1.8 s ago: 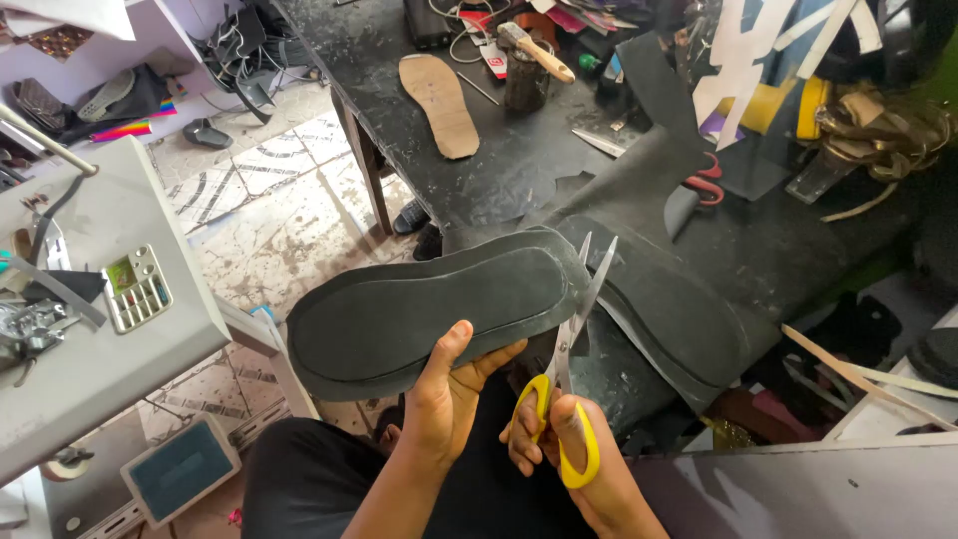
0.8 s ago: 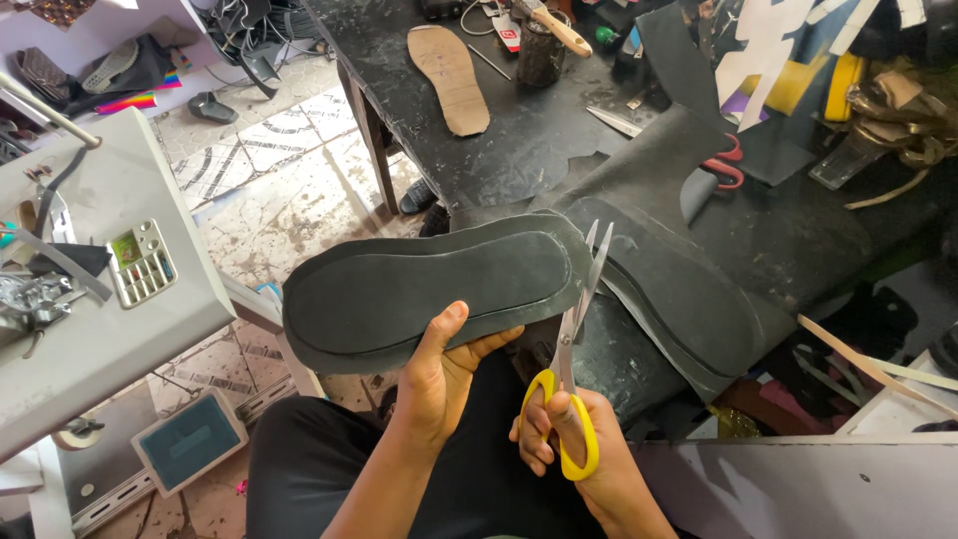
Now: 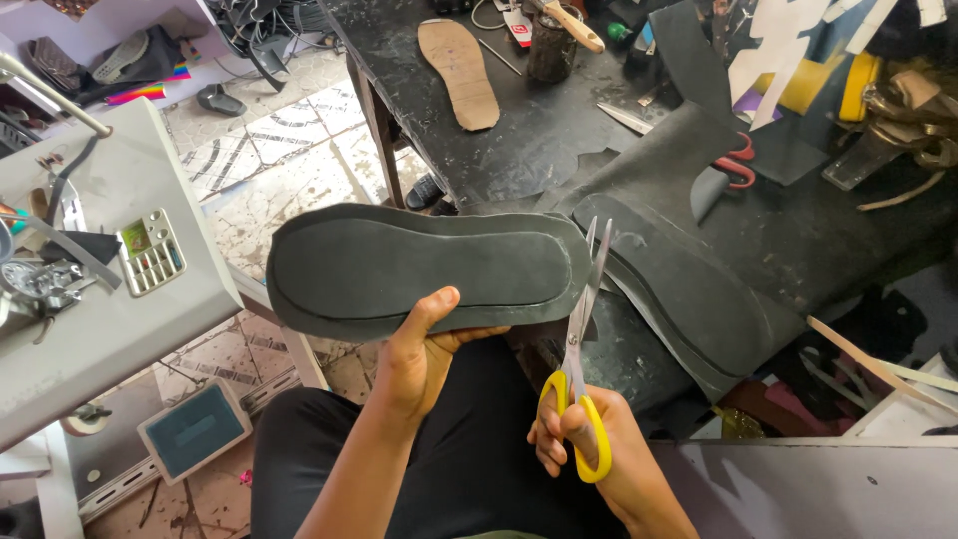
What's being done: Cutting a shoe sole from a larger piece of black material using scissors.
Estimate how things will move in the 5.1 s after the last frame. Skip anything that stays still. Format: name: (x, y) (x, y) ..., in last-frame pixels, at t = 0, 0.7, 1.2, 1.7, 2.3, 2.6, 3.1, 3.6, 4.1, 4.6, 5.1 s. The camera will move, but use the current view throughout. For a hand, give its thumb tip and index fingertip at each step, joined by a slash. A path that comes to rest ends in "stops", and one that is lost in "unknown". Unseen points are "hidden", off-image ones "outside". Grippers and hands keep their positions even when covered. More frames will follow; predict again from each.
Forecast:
black shoe sole with cut-out backing: (427, 271) (428, 254) (427, 246) (426, 246) (435, 228) (446, 216) (464, 211) (460, 202) (465, 194) (478, 188) (477, 186)
yellow-handled scissors: (575, 349) (582, 351) (576, 356) (574, 348) (561, 364) (559, 362) (563, 357) (561, 357) (558, 362) (556, 369) (552, 370)
left hand: (448, 291)/(481, 286) (448, 287)/(472, 277) (436, 277)/(465, 280) (439, 280)/(465, 284) (441, 248)/(435, 221) (456, 238)/(433, 200) (473, 239)/(467, 214) (470, 231)/(461, 210) (471, 220)/(467, 198) (479, 212)/(476, 185) (476, 209)/(473, 177)
right hand: (569, 406)/(556, 434) (581, 398)/(564, 433) (572, 408)/(566, 444) (574, 411)/(554, 433) (549, 409)/(546, 446) (551, 425)/(536, 440) (566, 412)/(540, 435) (554, 403)/(544, 439) (557, 425)/(547, 443) (552, 421)/(549, 445) (540, 421)/(542, 450)

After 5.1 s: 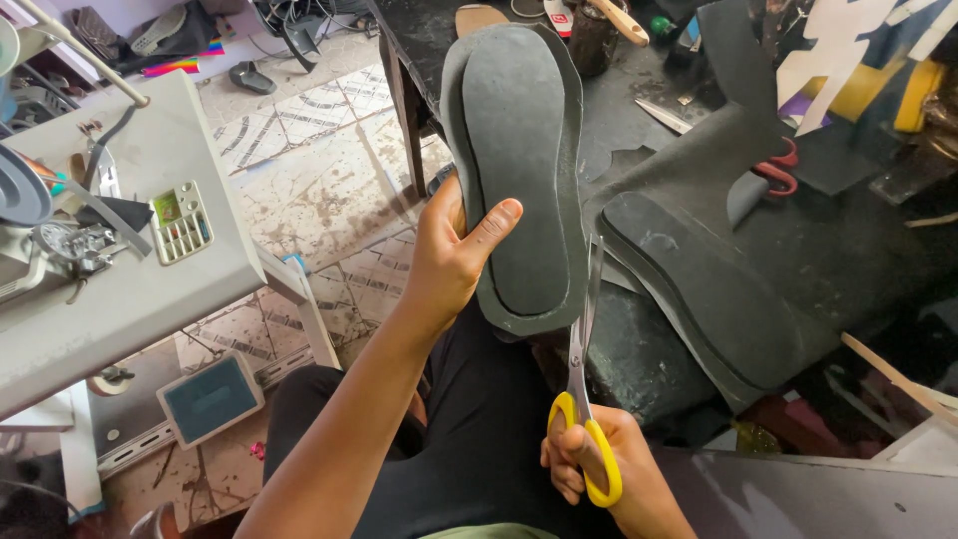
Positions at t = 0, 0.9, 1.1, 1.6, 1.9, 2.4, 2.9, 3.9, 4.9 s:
black shoe sole with cut-out backing: (518, 180) (532, 183) (532, 185) (534, 184) (532, 178) (541, 189) (548, 201) stops
left hand: (516, 203)/(513, 171) (524, 206)/(524, 179) (524, 209)/(523, 180) (525, 215)/(526, 175) (523, 211)/(520, 165) (531, 222)/(531, 173) (534, 231)/(536, 187) (533, 228)/(538, 193) (528, 231)/(533, 182)
right hand: (563, 424)/(562, 453) (561, 420)/(560, 450) (559, 428)/(560, 452) (565, 423)/(561, 451) (575, 445)/(560, 464) (594, 445)/(555, 452) (594, 427)/(558, 439) (575, 417)/(566, 448) (560, 412)/(556, 444)

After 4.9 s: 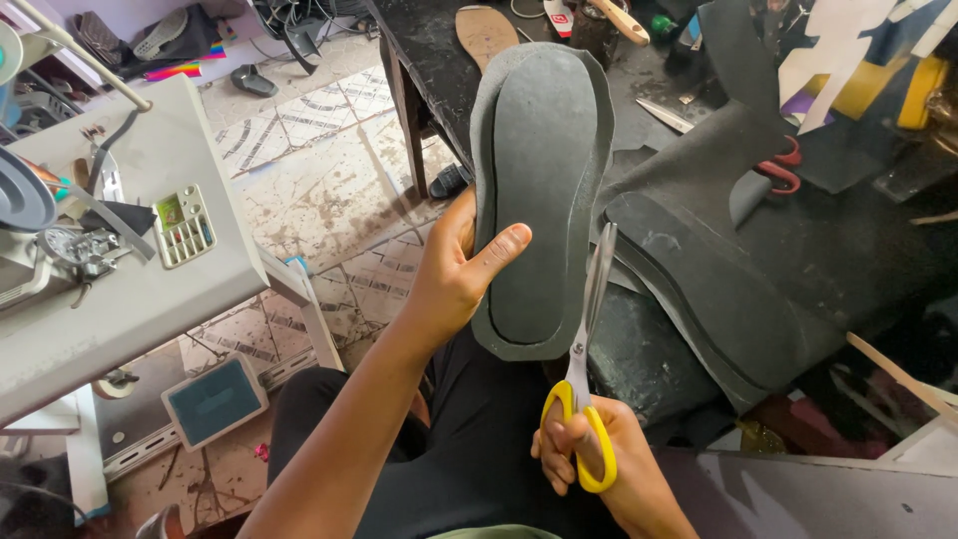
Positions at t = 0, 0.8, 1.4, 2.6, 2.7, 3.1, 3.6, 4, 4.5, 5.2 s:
black shoe sole with cut-out backing: (537, 199) (488, 286) (521, 303) (482, 271) (475, 284) (409, 230) (435, 218) stops
yellow-handled scissors: (579, 359) (599, 330) (626, 341) (669, 283) (666, 274) (618, 350) (567, 374) (569, 366) stops
left hand: (524, 230)/(529, 181) (483, 323)/(476, 264) (478, 297)/(498, 259) (485, 310)/(482, 282) (517, 309)/(511, 280) (468, 252)/(451, 227) (495, 264)/(490, 239) (492, 262)/(484, 234) (503, 266)/(474, 225) (510, 274)/(478, 230)
right hand: (558, 410)/(556, 443) (575, 378)/(544, 368) (562, 379)/(570, 377) (583, 312)/(589, 293) (577, 310)/(583, 290) (614, 405)/(551, 389) (564, 439)/(530, 444) (564, 424)/(535, 436) (567, 404)/(533, 423) (566, 408)/(529, 436)

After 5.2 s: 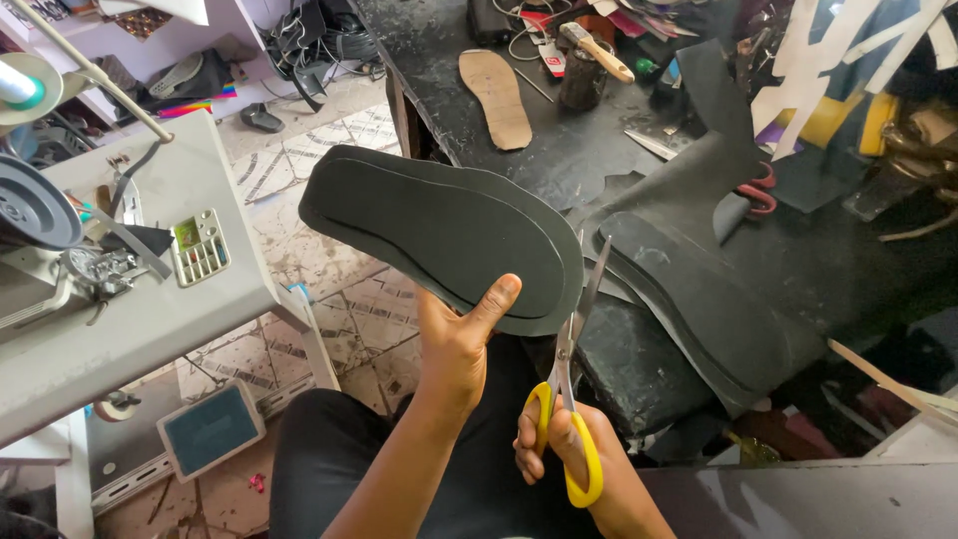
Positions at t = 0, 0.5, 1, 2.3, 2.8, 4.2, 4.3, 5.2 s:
black shoe sole with cut-out backing: (443, 237) (442, 239) (441, 239) (444, 228) (444, 224) (464, 214) stops
left hand: (511, 282)/(482, 243) (509, 284)/(483, 247) (506, 285)/(475, 246) (506, 293)/(484, 251) stops
right hand: (562, 408)/(527, 439) (554, 404)/(540, 446) (549, 402)/(540, 447) (560, 409)/(549, 441) (550, 422)/(547, 448) (559, 415)/(549, 447) (559, 417)/(550, 448) (557, 422)/(560, 457)

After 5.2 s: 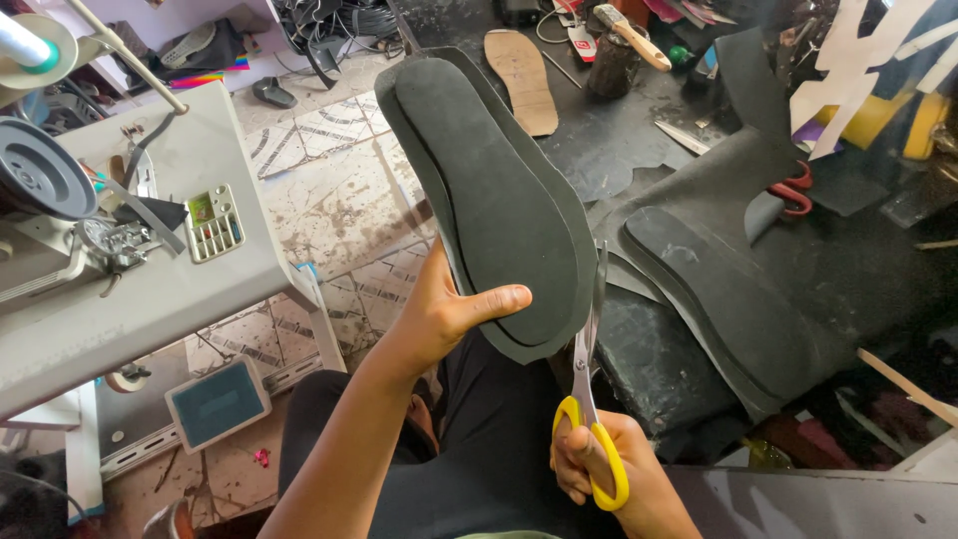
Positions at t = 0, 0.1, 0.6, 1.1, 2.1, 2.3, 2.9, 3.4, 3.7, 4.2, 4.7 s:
black shoe sole with cut-out backing: (488, 204) (488, 204) (507, 210) (524, 221) (523, 217) (523, 221) (521, 225) (531, 233) (522, 222) (535, 243) (544, 263)
yellow-handled scissors: (582, 377) (582, 377) (586, 380) (594, 375) (592, 382) (591, 384) (587, 388) (590, 380) (584, 401) (589, 391) (606, 370)
left hand: (524, 295)/(510, 224) (523, 294)/(508, 224) (526, 308)/(519, 229) (533, 326)/(523, 226) (525, 326)/(515, 218) (523, 329)/(517, 224) (519, 330)/(517, 228) (520, 343)/(524, 241) (517, 335)/(519, 227) (516, 360)/(529, 250) (515, 383)/(534, 272)
right hand: (572, 421)/(572, 457) (572, 422)/(572, 458) (581, 450)/(571, 464) (587, 446)/(578, 458) (587, 434)/(588, 470) (586, 441)/(589, 476) (573, 442)/(577, 478) (587, 453)/(570, 462) (599, 474)/(555, 475) (619, 462)/(566, 469) (623, 443)/(577, 453)

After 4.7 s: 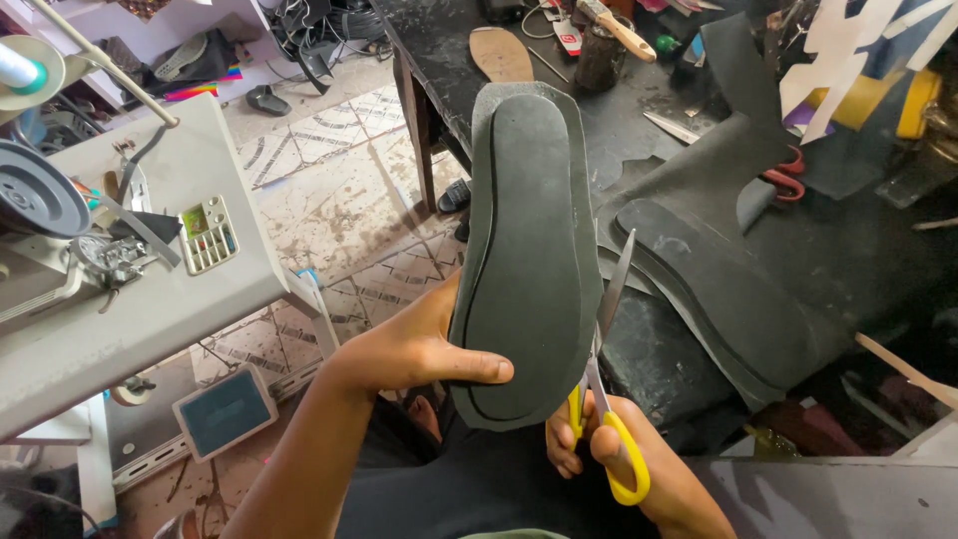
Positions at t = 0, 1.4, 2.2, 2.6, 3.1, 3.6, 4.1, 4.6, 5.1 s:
black shoe sole with cut-out backing: (528, 256) (527, 256) (522, 249) (538, 238) (524, 124) (508, 136) stops
yellow-handled scissors: (594, 359) (590, 372) (646, 328) (738, 319) (778, 353) (790, 337) (819, 287) (771, 240) (810, 289)
large black sheet with attached sole: (711, 271) (711, 271) (711, 271) (711, 271) (711, 271) (711, 271) (706, 270) (700, 289) (661, 298)
left hand: (504, 376)/(520, 266) (502, 377)/(509, 253) (500, 363)/(516, 268) (522, 337)/(524, 254) (519, 157)/(492, 122) (599, 247)/(591, 224) (634, 345)/(638, 324) (645, 348)/(641, 306) (684, 398)/(660, 318)
right hand: (611, 430)/(570, 443) (586, 419)/(587, 456) (623, 391)/(584, 385) (687, 378)/(655, 330) (696, 357)/(684, 335) (714, 340)/(688, 324) (786, 289)/(830, 289) (735, 295)/(763, 300) (725, 318)/(727, 323)

